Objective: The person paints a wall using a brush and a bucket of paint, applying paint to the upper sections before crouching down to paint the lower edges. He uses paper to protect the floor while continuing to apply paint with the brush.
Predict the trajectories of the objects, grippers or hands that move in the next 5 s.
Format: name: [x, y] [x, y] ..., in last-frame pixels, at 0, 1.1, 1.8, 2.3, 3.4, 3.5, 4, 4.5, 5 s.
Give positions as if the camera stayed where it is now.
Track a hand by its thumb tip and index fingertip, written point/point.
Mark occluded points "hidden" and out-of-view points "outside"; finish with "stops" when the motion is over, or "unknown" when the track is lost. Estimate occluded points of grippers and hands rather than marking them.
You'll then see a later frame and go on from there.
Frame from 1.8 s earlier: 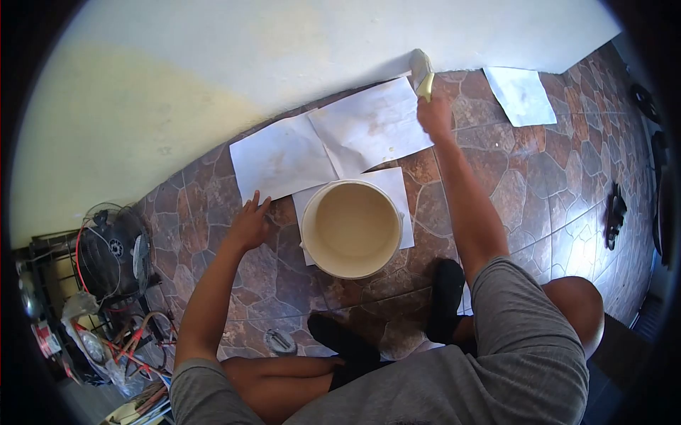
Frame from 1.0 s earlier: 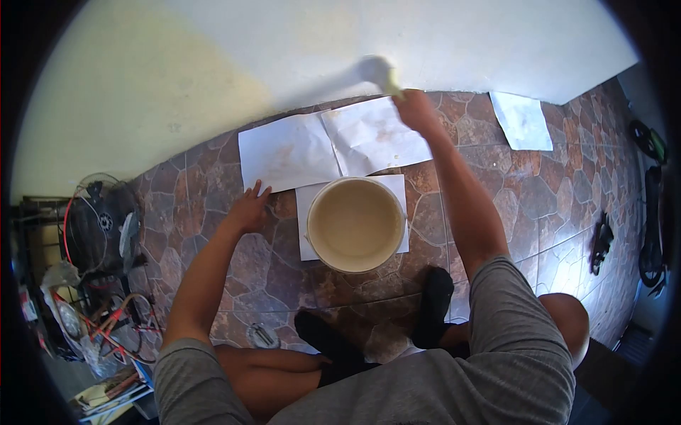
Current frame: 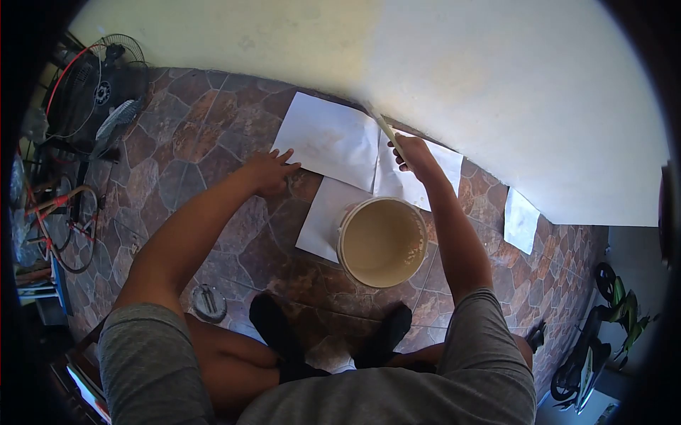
wide paintbrush with pale yellow handle: [383, 124] [375, 117] [367, 125] [394, 67] [376, 84] [386, 70] [403, 59] [373, 131] [407, 91]
left hand: [280, 184]/[296, 163] [298, 176]/[305, 156] unknown
right hand: [397, 134]/[390, 148] [372, 117]/[366, 121] [365, 127]/[359, 137] [391, 70]/[378, 85] [372, 87]/[365, 94] [379, 75]/[370, 83] [391, 72]/[383, 82] [366, 136]/[364, 144] [402, 94]/[394, 102]

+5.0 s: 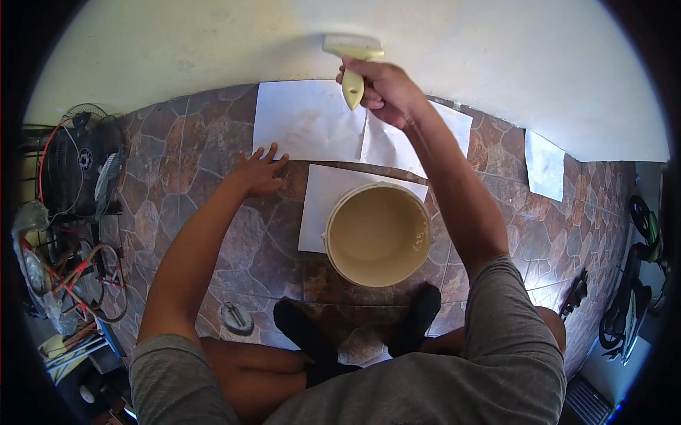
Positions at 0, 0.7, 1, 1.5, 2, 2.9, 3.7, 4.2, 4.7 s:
wide paintbrush with pale yellow handle: [353, 54] [347, 77] [340, 95] outside [330, 50] [454, 139] [378, 245] [370, 239] [384, 258]
right hand: [348, 60]/[343, 72] [339, 95]/[343, 106] [334, 107]/[334, 114] [301, 9]/[304, 27] [323, 68]/[327, 78] [477, 163]/[472, 179] [393, 258]/[401, 277] [389, 259]/[389, 268] [405, 277]/[405, 289]

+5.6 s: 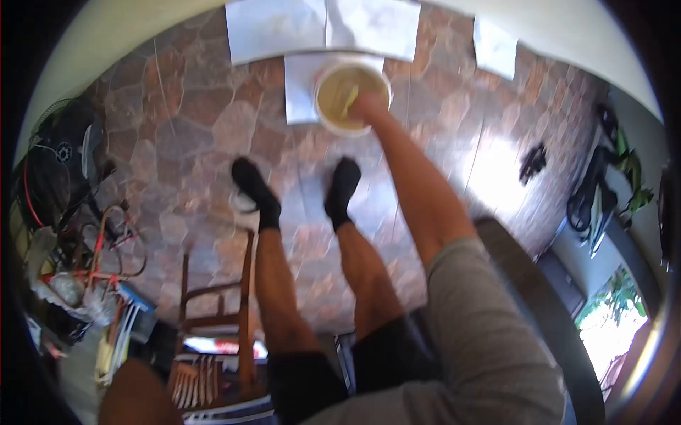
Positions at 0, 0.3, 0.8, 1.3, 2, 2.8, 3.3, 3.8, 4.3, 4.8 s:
wide paintbrush with pale yellow handle: [349, 99] [369, 108] [352, 128] [372, 102] hidden hidden hidden hidden hidden hidden
left hand: [271, 283]/[278, 274] [244, 317]/[247, 307] [264, 326]/[242, 300] [235, 317]/[222, 294] [225, 317]/[215, 303] [239, 320]/[231, 303] [243, 312]/[231, 295] [244, 312]/[233, 293] [246, 316]/[237, 300] [249, 332]/[237, 302]
right hand: [352, 110]/[357, 111] [368, 120]/[374, 125] [357, 149]/[353, 154] [378, 136]/[364, 150] unknown

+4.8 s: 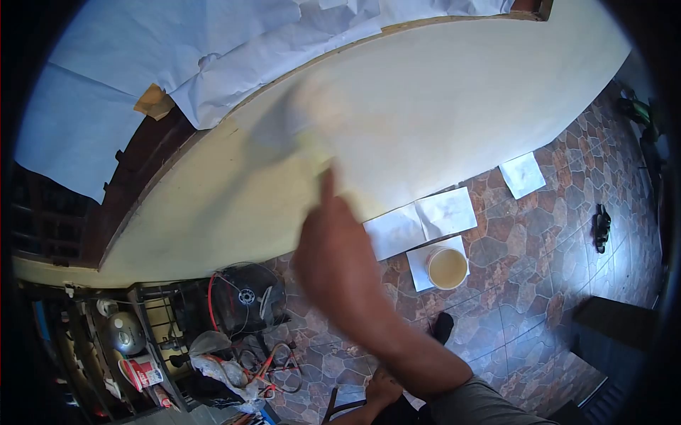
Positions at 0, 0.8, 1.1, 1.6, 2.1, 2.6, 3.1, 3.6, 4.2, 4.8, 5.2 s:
wide paintbrush with pale yellow handle: [312, 143] [575, 85] [400, 109] [537, 68] [477, 81] [487, 74] [513, 66] [226, 179] [512, 99] [241, 183] [505, 94]
left hand: [400, 380]/[396, 369] [400, 383]/[394, 378] [400, 380]/[395, 374] [399, 384]/[395, 377] [394, 383]/[390, 376] [390, 382]/[386, 378] [390, 382]/[387, 372] [391, 381]/[387, 369] [393, 387]/[388, 381] [361, 416]/[356, 413] outside/[362, 422]
right hand: [311, 219]/[335, 177] [575, 110]/[573, 100] [418, 178]/[421, 156] [564, 103]/[558, 92] [479, 128]/[481, 118] [519, 110]/[515, 94] [522, 97]/[523, 92] [285, 231]/[289, 201] [529, 141]/[530, 130] [291, 238]/[293, 202] [527, 137]/[528, 121]

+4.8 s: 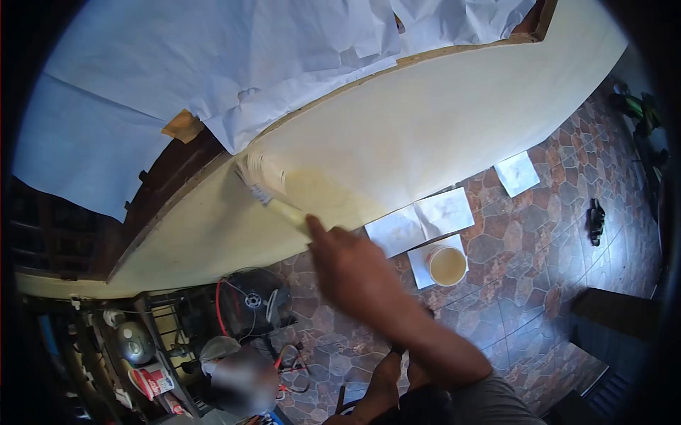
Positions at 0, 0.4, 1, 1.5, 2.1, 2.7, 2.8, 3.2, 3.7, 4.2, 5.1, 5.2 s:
wide paintbrush with pale yellow handle: [272, 202] [501, 117] [325, 188] [400, 212] [377, 180] [421, 170] [413, 163] [409, 221] [414, 174] [416, 204] [409, 221] [408, 210]
left hand: [374, 408]/[369, 406] [382, 419]/[376, 413] [333, 391]/[320, 374] unknown
right hand: [320, 250]/[320, 218] [519, 156]/[520, 140] [353, 249]/[359, 215] [400, 224]/[398, 230] [389, 203]/[380, 205] [427, 205]/[420, 214] [424, 203]/[415, 209] [408, 230]/[405, 235] [421, 211]/[412, 218] [420, 213]/[420, 218] [410, 228]/[407, 233] [410, 220]/[408, 225]

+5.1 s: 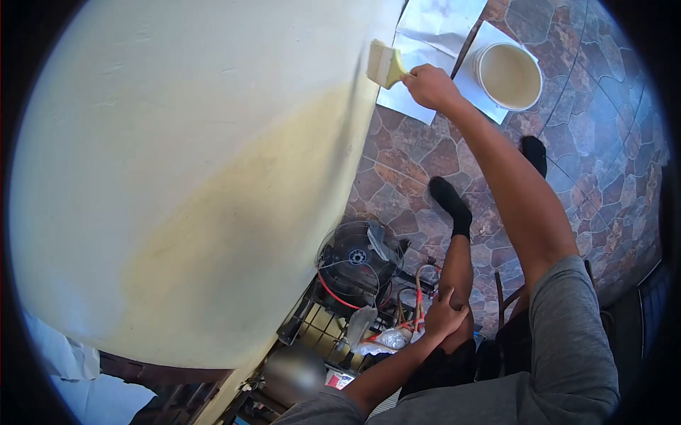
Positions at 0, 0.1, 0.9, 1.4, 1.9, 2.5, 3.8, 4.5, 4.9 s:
wide paintbrush with pale yellow handle: [390, 67] [367, 58] [370, 81] [294, 90] [367, 42] outside hidden [374, 18] [404, 27]
left hand: [465, 307]/[451, 287] [464, 307]/[450, 287] [459, 297]/[446, 277] [456, 293]/[444, 275] [460, 291]/[447, 273] [462, 291]/[449, 275] [466, 293]/[453, 277] [471, 290]/[458, 274] [472, 290]/[459, 274]
right hand: [399, 75]/[407, 82] [382, 69]/[393, 74] [389, 88]/[394, 89] [339, 109]/[349, 117] [390, 47]/[396, 55] outside/[361, 12] unknown

